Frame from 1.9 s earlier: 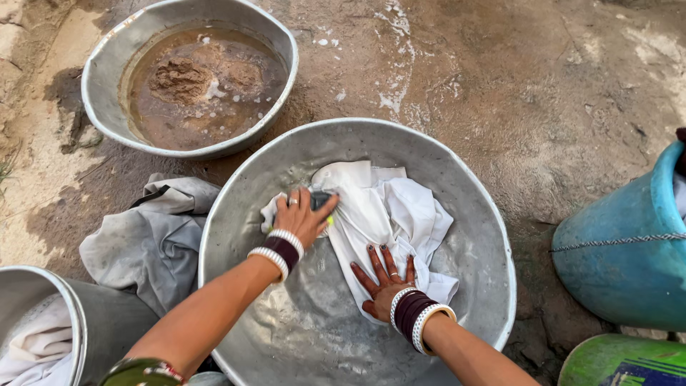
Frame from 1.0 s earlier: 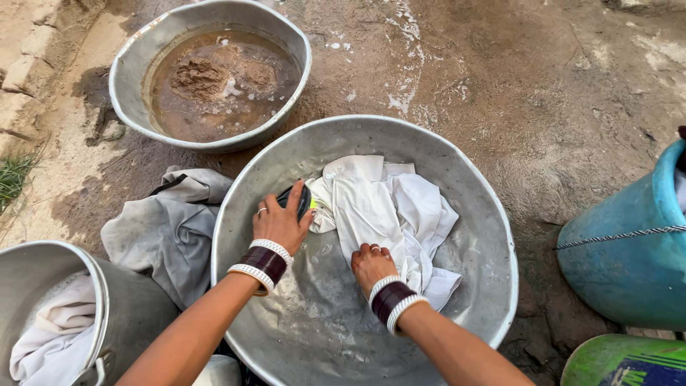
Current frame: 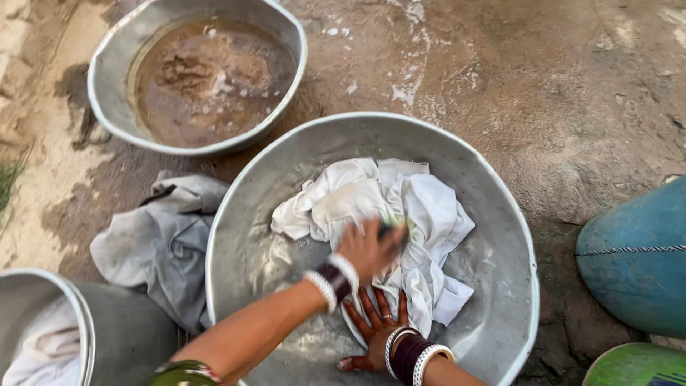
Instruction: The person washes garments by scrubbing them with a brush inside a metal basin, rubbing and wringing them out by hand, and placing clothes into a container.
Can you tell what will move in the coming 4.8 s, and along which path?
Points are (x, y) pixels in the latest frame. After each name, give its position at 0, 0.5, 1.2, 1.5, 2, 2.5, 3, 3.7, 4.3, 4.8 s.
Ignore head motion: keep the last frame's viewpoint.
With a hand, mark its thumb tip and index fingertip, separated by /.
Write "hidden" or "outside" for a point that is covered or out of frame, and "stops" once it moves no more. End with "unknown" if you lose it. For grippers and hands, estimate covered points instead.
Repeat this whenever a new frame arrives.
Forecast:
black scrub brush with green bristles: (390, 236) (361, 203) (358, 259) (274, 255) (291, 251) (298, 257) (291, 276) stops
white shirt: (384, 223) (392, 227) (386, 226) (385, 239) (384, 233) (376, 248) (367, 273) stops
left hand: (395, 256)/(404, 225) (373, 224)/(358, 187) (365, 278)/(367, 239) (300, 256)/(302, 228) (304, 262)/(307, 223) (303, 261)/(283, 231) (235, 352)/(229, 316) outside outside outside
right hand: (339, 367)/(347, 301) (342, 371)/(348, 298) (351, 345)/(349, 294) (330, 227)/(327, 222) (343, 203)/(350, 200) (412, 210)/(400, 215) (246, 319)/(238, 313) outside outside outside

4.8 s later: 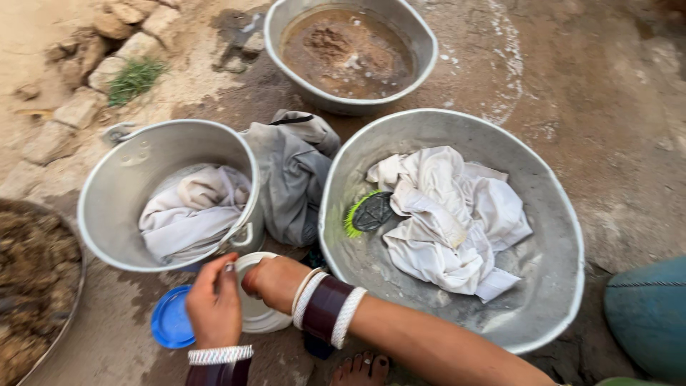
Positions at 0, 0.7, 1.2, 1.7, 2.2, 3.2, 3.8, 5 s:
black scrub brush with green bristles: (370, 212) (370, 212) (370, 212) (370, 212) (370, 212) (358, 201) (419, 178) (396, 158)
white shirt: (448, 220) (448, 220) (448, 220) (448, 220) (448, 220) (448, 220) (452, 186) (451, 194)
left hand: (232, 265)/(236, 256) (385, 230)/(393, 224) (367, 231)/(375, 226) (201, 128)/(211, 127) (230, 178)/(242, 179) (376, 225)/(368, 201) (413, 217)/(421, 177) (387, 186)/(404, 166)
right hand: (266, 288)/(264, 287) (441, 179)/(448, 176) (462, 203)/(449, 200) (265, 135)/(260, 131) (323, 157)/(314, 162) (410, 186)/(410, 186) (392, 260)/(424, 226) (404, 281)/(425, 235)

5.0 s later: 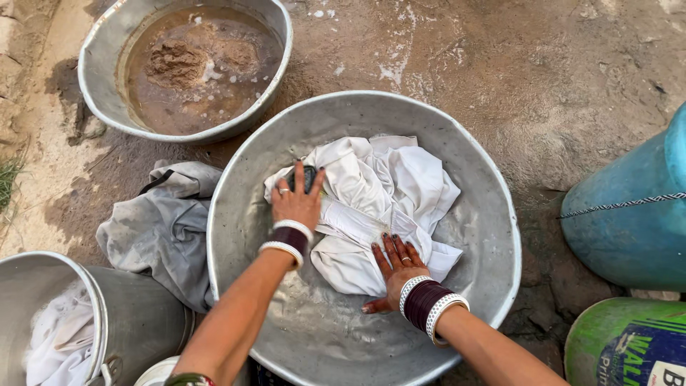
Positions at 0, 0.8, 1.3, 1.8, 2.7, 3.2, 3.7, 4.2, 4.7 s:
black scrub brush with green bristles: (302, 182) (297, 183) (290, 228) (284, 230) (396, 209) (365, 183) (343, 155) (334, 148) (357, 163)
white shirt: (370, 212) (369, 211) (363, 210) (363, 216) (371, 195) (380, 205) (382, 201) stops
left hand: (317, 203)/(326, 173) (313, 199)/(319, 172) (292, 211)/(283, 185) (285, 209)/(272, 185) (387, 222)/(408, 206) (361, 199)/(379, 174) (346, 177)/(368, 152) (337, 171)/(353, 146) (358, 181)/(374, 159)
right hand: (364, 310)/(375, 243) (368, 308)/(373, 247) (357, 240)/(366, 224) (379, 183)/(377, 159) (402, 228)/(403, 221) (398, 234)/(403, 220) (402, 225)/(404, 221) stops

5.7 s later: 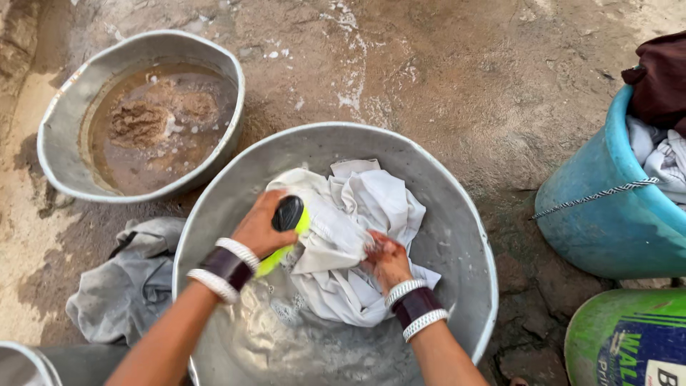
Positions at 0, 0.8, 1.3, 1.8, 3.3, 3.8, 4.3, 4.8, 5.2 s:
black scrub brush with green bristles: (285, 227) (335, 373) (290, 276) (353, 260) (344, 244) (335, 237) (310, 211) (305, 206) (317, 212)
white shirt: (348, 236) (328, 259) (347, 242) (335, 234) (344, 235) (349, 233) (355, 237) (351, 238) (347, 243)
left hand: (296, 232)/(275, 176) outside/(368, 329) (297, 264)/(289, 246) (355, 275)/(352, 233) (348, 264)/(368, 242) (333, 255)/(360, 234) (308, 223)/(328, 204) (307, 222)/(322, 198) (318, 227)/(333, 205)
right hand: (370, 249)/(368, 233) (337, 203)/(326, 194) (350, 264)/(342, 246) (353, 315)/(348, 277) (350, 331)/(353, 285) (350, 337)/(358, 289) (347, 334)/(352, 287) (347, 339)/(351, 291) (343, 343)/(347, 294)

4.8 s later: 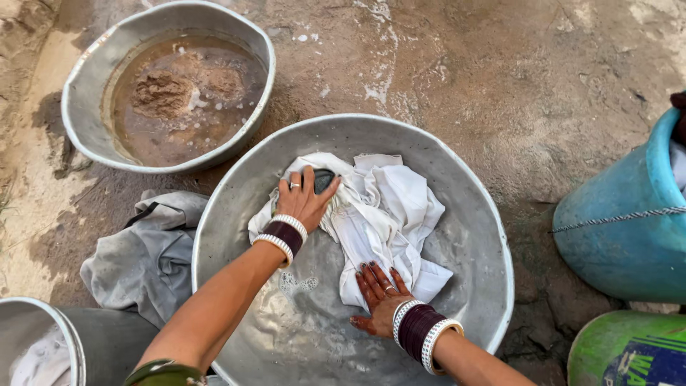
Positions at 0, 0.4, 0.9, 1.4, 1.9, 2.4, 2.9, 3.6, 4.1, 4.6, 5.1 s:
black scrub brush with green bristles: (319, 184) (329, 191) (280, 227) (280, 240) (282, 237) (367, 203) (350, 219) (344, 182) (331, 166) (345, 169) (352, 166)
left hand: (320, 201)/(338, 178) (330, 207)/(347, 186) (296, 241)/(296, 207) (298, 248)/(298, 216) (300, 246)/(297, 212) (368, 219)/(386, 195) (341, 230)/(370, 211) (344, 197)/(368, 170) (347, 174)/(364, 154) (353, 184)/(370, 162) (358, 180)/(372, 162)
right hand: (352, 321)/(358, 275) (348, 325)/(354, 277) (346, 229)/(337, 205) (391, 196)/(391, 186) (350, 280)/(351, 259) (352, 352)/(365, 277) (357, 351)/(363, 274) (362, 349)/(363, 272) (359, 354)/(365, 275) (351, 350)/(359, 270) (351, 349)/(357, 274)

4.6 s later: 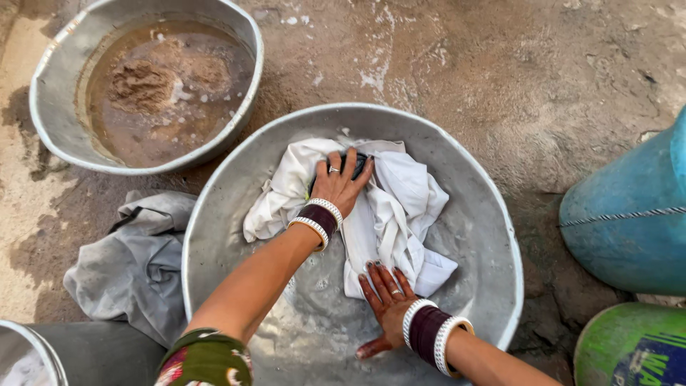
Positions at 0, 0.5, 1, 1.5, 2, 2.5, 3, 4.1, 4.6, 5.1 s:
black scrub brush with green bristles: (345, 168) (352, 165) (339, 290) (369, 233) (249, 284) (265, 330) stops
white shirt: (364, 212) (360, 210) (341, 220) (349, 205) (347, 220) (332, 257) (372, 269) (325, 275) (310, 287) (347, 239)
left hand: (352, 181)/(370, 159) (357, 178)/(371, 159) (348, 304)/(346, 269) (376, 247)/(381, 218) (277, 271)/(280, 236) (325, 256)/(349, 212) (316, 208)/(311, 204) (234, 156)/(216, 161) (168, 201)/(139, 189) (317, 257)/(312, 214)
right hand: (357, 355)/(361, 272) (356, 354)/(359, 275) (375, 213)/(361, 192) (384, 291)/(373, 278) (392, 223)/(424, 196) (361, 298)/(338, 287) (454, 253)/(437, 212) (371, 264)/(378, 241) (381, 286)/(369, 275) (394, 299)/(403, 278)

